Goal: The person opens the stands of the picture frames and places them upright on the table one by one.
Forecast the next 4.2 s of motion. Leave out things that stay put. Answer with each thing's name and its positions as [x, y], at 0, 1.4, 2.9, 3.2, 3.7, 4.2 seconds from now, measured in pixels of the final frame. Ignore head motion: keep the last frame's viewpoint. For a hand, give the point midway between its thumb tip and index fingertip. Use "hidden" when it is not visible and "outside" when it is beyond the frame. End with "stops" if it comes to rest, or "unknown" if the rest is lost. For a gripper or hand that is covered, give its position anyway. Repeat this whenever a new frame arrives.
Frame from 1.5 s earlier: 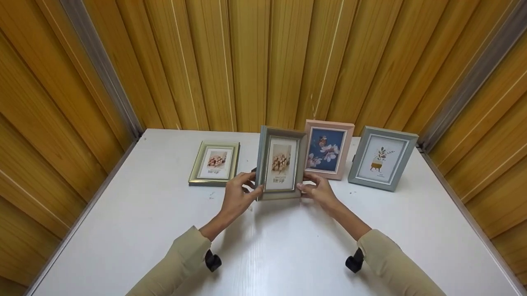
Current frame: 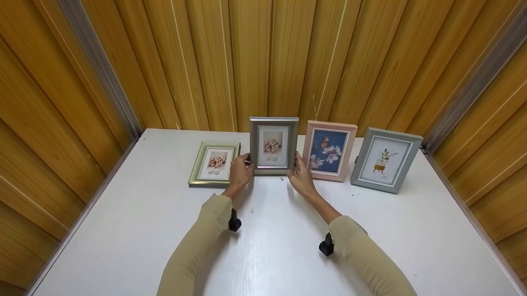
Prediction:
gold picture frame: [216, 164] [216, 164] [221, 167] [222, 169] [222, 176] [218, 172]
left hand: [257, 163] [243, 169] [198, 178] [201, 183] [208, 193] [205, 192]
right hand: [298, 164] [294, 182] [247, 191] stops

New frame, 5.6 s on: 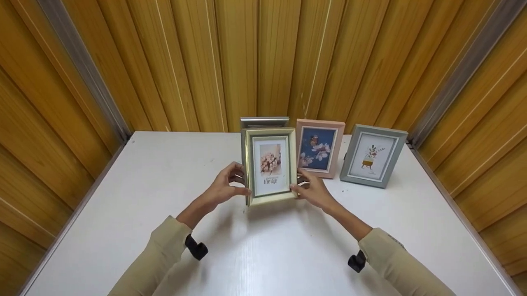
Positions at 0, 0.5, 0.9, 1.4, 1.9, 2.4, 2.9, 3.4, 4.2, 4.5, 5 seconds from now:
gold picture frame: [270, 165] [282, 174] [286, 175] [293, 168] [292, 164] [294, 164] [293, 164] [288, 163] [261, 168] [246, 166] [225, 163]
left hand: [254, 186] [275, 194] [287, 196] [292, 196] [289, 195] [273, 187] [268, 181] [265, 179] [246, 189] [229, 185] [205, 179]
right hand: [296, 181] [298, 185] [293, 187] [290, 192] [290, 191] [291, 190] [292, 194] [297, 185] [287, 181] [274, 180] [255, 176]

